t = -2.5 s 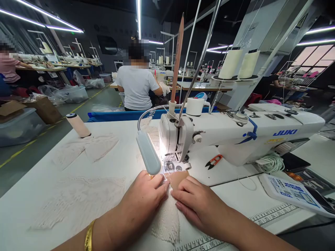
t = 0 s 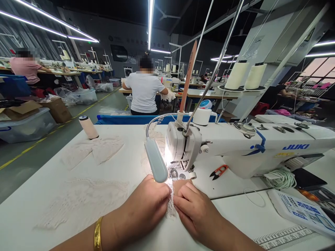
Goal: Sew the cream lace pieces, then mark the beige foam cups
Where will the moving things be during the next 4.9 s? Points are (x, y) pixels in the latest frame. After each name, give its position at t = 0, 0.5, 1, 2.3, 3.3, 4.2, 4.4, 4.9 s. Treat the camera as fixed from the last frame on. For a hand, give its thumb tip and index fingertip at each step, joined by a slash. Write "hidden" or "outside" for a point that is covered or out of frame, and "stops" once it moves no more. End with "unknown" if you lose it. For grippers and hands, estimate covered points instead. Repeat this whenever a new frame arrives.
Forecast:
cream lace piece: (171, 198) (170, 195) (169, 190) (170, 187) (170, 186) (169, 182) (152, 167) (146, 164)
right hand: (181, 202)/(178, 212) (181, 198)/(174, 203) (182, 202)/(173, 207) (185, 199)/(176, 203) (184, 200)/(174, 204) (183, 192)/(174, 196) (184, 189)/(176, 194) (185, 182)/(178, 178)

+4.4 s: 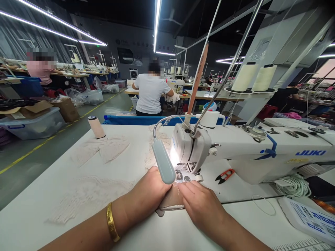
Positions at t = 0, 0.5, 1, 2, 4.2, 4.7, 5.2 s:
cream lace piece: (157, 167) (151, 164) (156, 155) (146, 171) (151, 147) (150, 135) hidden
cream lace piece: hidden hidden hidden (107, 224) (169, 204) (168, 203) (167, 207)
left hand: (171, 181)/(170, 193) (170, 179)/(171, 187) (168, 146)/(167, 140) (103, 213)/(102, 219) (156, 146)/(154, 141) (160, 139)/(157, 133) (158, 162)/(160, 165)
right hand: (189, 191)/(181, 197) (191, 184)/(183, 179) (186, 194)/(178, 197) (141, 212)/(130, 215) (195, 192)/(197, 194) (194, 190)/(197, 196) (200, 196)/(199, 194)

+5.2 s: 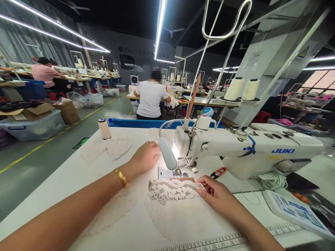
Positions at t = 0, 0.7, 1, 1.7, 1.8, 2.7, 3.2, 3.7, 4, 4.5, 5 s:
cream lace piece: (169, 199) (172, 204) (168, 205) (168, 209) (169, 208) (168, 208) (168, 209) (169, 210) (171, 210) (172, 199) (172, 197)
left hand: (161, 160)/(163, 163) (177, 175)/(171, 188) (170, 187)/(171, 181) (165, 186)/(171, 193) (165, 186)/(173, 192) (167, 182)/(169, 181) (166, 182)/(170, 180) (165, 184)/(164, 194) (166, 190)/(168, 198) (171, 183)/(172, 184) (171, 180)/(174, 182)
right hand: (198, 189)/(197, 188) (184, 192)/(180, 187) (188, 215)/(177, 205) (185, 222)/(180, 224) (185, 221)/(180, 222) (187, 221)/(176, 215) (184, 193)/(173, 192) (186, 194)/(174, 192) (190, 201)/(176, 199) (188, 196)/(177, 193) (189, 197)/(179, 195)

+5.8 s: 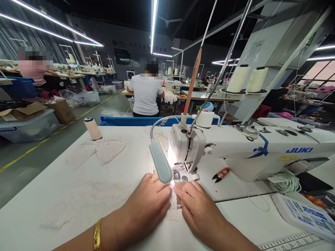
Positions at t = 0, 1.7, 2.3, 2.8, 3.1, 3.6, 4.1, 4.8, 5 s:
cream lace piece: (172, 201) (172, 191) (173, 189) (174, 189) (174, 188) (171, 188) (171, 184) (152, 167) (152, 165)
right hand: (188, 201)/(177, 203) (187, 204)/(177, 209) (187, 203)/(177, 208) (186, 205)/(178, 212) (187, 205)/(178, 209) (187, 204)/(180, 211) (184, 197)/(180, 204) (185, 183)/(178, 176) (186, 186)/(179, 180)

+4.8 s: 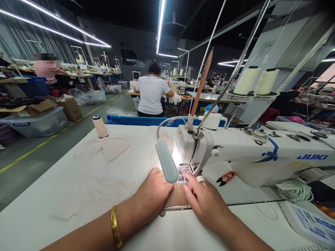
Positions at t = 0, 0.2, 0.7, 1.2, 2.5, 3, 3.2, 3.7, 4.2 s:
cream lace piece: (157, 166) (157, 164) (150, 170) (150, 170) (150, 170) hidden hidden hidden hidden
cream lace piece: hidden hidden hidden (120, 209) (100, 210) outside (181, 238) outside (180, 208)
left hand: (166, 189)/(169, 195) (169, 186)/(169, 194) (116, 197)/(118, 199) (112, 206)/(110, 217) (77, 197)/(78, 198) (186, 249)/(172, 240) (187, 226)/(170, 227) (197, 242)/(181, 250) (169, 190)/(169, 196)
right hand: (190, 184)/(182, 177) (191, 187)/(183, 181) (186, 200)/(179, 192) (146, 214)/(137, 218) (131, 227)/(127, 199) (194, 228)/(187, 230) (212, 220)/(202, 221) outside (197, 187)/(200, 188)

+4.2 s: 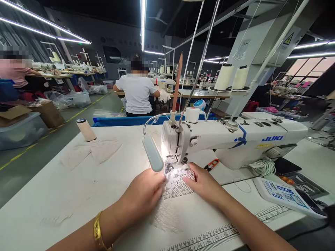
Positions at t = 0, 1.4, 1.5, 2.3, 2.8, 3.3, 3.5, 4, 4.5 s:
cream lace piece: (171, 197) (160, 205) (160, 206) (161, 204) (160, 206) (160, 208) (160, 209) (163, 209) (165, 207)
left hand: (159, 182)/(161, 188) (160, 179)/(162, 182) (160, 179)/(163, 185) (160, 180)/(169, 185) (157, 178)/(161, 176) (151, 184)/(154, 180) (151, 185)/(156, 179) (156, 181)/(155, 192) (161, 185)/(159, 194)
right hand: (186, 177)/(188, 177) (177, 222)/(171, 225) (177, 223)/(171, 226) (177, 215)/(174, 222) (181, 217)/(170, 218) (171, 187)/(167, 191) (170, 187)/(164, 189) (171, 187)/(165, 189) (182, 193)/(169, 196)

